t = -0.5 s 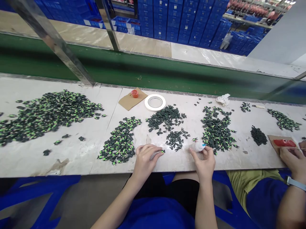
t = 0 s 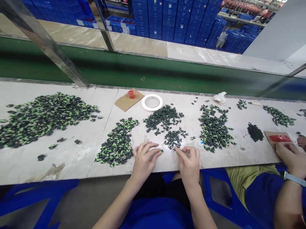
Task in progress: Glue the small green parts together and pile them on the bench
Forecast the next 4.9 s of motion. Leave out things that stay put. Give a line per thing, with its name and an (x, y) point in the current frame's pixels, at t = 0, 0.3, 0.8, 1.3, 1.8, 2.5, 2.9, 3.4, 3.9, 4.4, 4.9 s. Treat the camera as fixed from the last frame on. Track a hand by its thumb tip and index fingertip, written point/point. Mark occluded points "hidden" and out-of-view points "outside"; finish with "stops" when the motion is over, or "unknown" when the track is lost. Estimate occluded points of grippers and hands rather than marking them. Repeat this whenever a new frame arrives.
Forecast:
small black and green part: (162, 151) (162, 150) (167, 151) (171, 153) (171, 155) (173, 160) (175, 158) (177, 161) (175, 161) (175, 159) (220, 147)
tiny dark green piece: hidden (173, 149) (174, 153) (172, 153) (172, 155) (174, 160) (176, 158) (177, 161) (176, 161) (175, 159) (220, 147)
left hand: (159, 151)/(161, 151) (159, 151)/(161, 152) (164, 153)/(166, 150) (169, 156)/(173, 152) (169, 156)/(172, 155) (172, 161)/(176, 160) (174, 159)/(177, 157) (173, 162)/(176, 161) (174, 162)/(177, 162) (171, 158)/(180, 157) (146, 145)/(144, 139)
right hand: (183, 152)/(173, 148) (176, 149)/(172, 150) (177, 152)/(174, 151) (174, 154)/(170, 152) (174, 157)/(170, 153) (176, 161)/(176, 165) (179, 161)/(177, 160) (181, 164)/(176, 161) (178, 163)/(175, 164) (177, 160)/(175, 163) (219, 150)/(219, 147)

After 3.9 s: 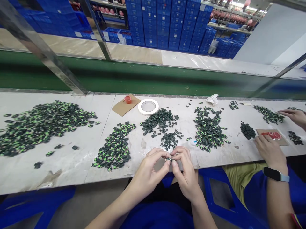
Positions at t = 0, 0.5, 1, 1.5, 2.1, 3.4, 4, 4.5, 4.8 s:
clear glue bottle with blue tip: (191, 144) (191, 144) (191, 144) (191, 144) (191, 147) (180, 153) (180, 153) (180, 154) (188, 151)
small black and green part: (171, 160) (170, 158) (213, 146) hidden hidden hidden hidden hidden hidden
tiny dark green piece: (171, 160) (170, 158) (213, 146) hidden hidden hidden hidden hidden hidden
left hand: (169, 161)/(172, 161) (167, 158)/(175, 156) (142, 146)/(140, 141) (124, 134)/(124, 134) (132, 130)/(133, 131) (160, 152)/(160, 146) stops
right hand: (174, 161)/(170, 163) (172, 159)/(171, 162) (212, 148)/(213, 145) (203, 148)/(205, 144) (184, 147)/(190, 143) (180, 153)/(182, 158) (180, 152)/(183, 160) (180, 151)/(185, 161) (190, 151)/(188, 154)

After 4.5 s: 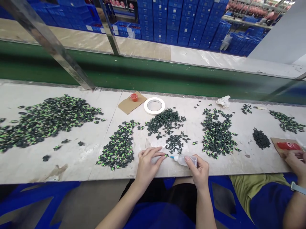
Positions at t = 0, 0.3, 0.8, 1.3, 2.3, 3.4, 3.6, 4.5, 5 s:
clear glue bottle with blue tip: (185, 160) (195, 158) (197, 153) (195, 155) stops
small black and green part: (167, 155) (167, 155) (166, 156) (174, 156) (173, 163) (173, 164) (174, 165) (185, 169) hidden
tiny dark green piece: hidden hidden hidden hidden (174, 162) (174, 165) (175, 165) (186, 169) hidden
left hand: (164, 156)/(163, 151) (163, 156)/(164, 151) (166, 146)/(168, 147) (173, 157)/(175, 158) (169, 162)/(174, 163) (171, 166)/(171, 158) (172, 167)/(170, 159) (177, 171)/(177, 154) (145, 128)/(139, 125)
right hand: (186, 157)/(190, 168) (196, 157)/(194, 161) (191, 153)/(197, 146) (181, 168)/(191, 163) (176, 164)/(174, 164) (175, 168)/(179, 159) (178, 168)/(177, 160) (190, 172)/(187, 169) (211, 157)/(213, 145)

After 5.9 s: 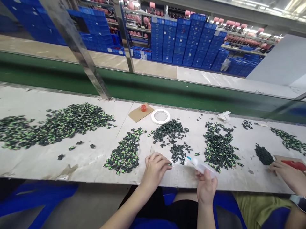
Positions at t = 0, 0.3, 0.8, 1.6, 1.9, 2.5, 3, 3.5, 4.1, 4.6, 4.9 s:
clear glue bottle with blue tip: (201, 167) (190, 169) (187, 168) (187, 168) (198, 165) (197, 160) stops
small black and green part: (170, 165) (170, 165) (169, 165) (169, 165) (169, 165) (169, 164) (165, 161) (171, 165) (173, 168) (177, 176) (178, 177)
tiny dark green piece: hidden hidden hidden hidden hidden hidden (171, 161) (173, 165) (174, 168) (178, 176) (179, 178)
left hand: (169, 165)/(171, 165) (167, 165)/(170, 163) (167, 165)/(168, 165) (167, 164)/(168, 165) (167, 166)/(168, 164) (165, 164)/(168, 165) (161, 161)/(164, 160) (167, 166)/(170, 162) (170, 170)/(173, 168) (175, 177)/(178, 174) (176, 178)/(178, 170)
right hand: (204, 168)/(200, 172) (191, 168)/(190, 173) (188, 166)/(190, 176) (190, 166)/(191, 178) (196, 167)/(200, 167) (189, 171)/(183, 167) (177, 164)/(170, 162) (177, 166)/(174, 166) (176, 170)/(173, 172) (181, 177)/(179, 181) (181, 180)/(180, 185)

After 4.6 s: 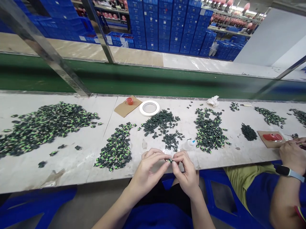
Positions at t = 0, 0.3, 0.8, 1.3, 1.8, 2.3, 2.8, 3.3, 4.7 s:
clear glue bottle with blue tip: (189, 144) (189, 144) (189, 144) (189, 144) (189, 144) (195, 150) (181, 151) (181, 150) (190, 144)
left hand: (168, 162)/(171, 160) (169, 163)/(170, 156) (169, 164)/(171, 153) (139, 136)/(141, 133) (138, 129)/(139, 130) (161, 150)/(164, 151) stops
right hand: (174, 162)/(172, 165) (174, 164)/(173, 169) (175, 164)/(173, 168) (212, 150)/(213, 148) (185, 149)/(191, 146) (195, 155)/(195, 150) (181, 149)/(179, 152) (182, 148)/(180, 152) (180, 153)/(179, 151)

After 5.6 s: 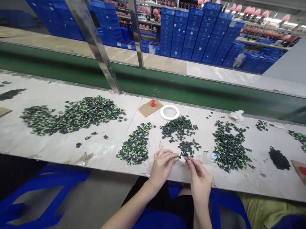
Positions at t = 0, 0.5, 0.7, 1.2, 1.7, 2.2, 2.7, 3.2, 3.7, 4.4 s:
clear glue bottle with blue tip: (208, 157) (208, 157) (208, 157) (208, 157) (208, 157) (208, 157) (208, 157) (208, 157) (211, 161) (212, 169)
small black and green part: (179, 156) (183, 161) (183, 162) (186, 165) (186, 168) (188, 176) (199, 182) hidden hidden hidden
tiny dark green piece: (185, 159) (184, 161) (184, 162) (187, 165) (187, 169) (188, 177) (200, 183) hidden hidden hidden
small black and green part: hidden hidden hidden hidden hidden hidden hidden hidden (156, 127) (178, 159)
left hand: (176, 157)/(180, 156) (179, 162)/(184, 160) (181, 164)/(185, 160) (184, 167)/(188, 166) (183, 170)/(188, 169) (185, 177)/(189, 176) (188, 180)/(187, 168) (148, 129)/(152, 128) (153, 128)/(156, 130) (176, 160)/(179, 159)
right hand: (188, 161)/(187, 159) (186, 163)/(182, 160) (186, 165)/(182, 161) (190, 169)/(186, 168) (188, 173)/(187, 173) (191, 180)/(189, 180) (206, 186)/(202, 184) (233, 164)/(234, 154) (204, 162)/(209, 159) (208, 169)/(207, 168)

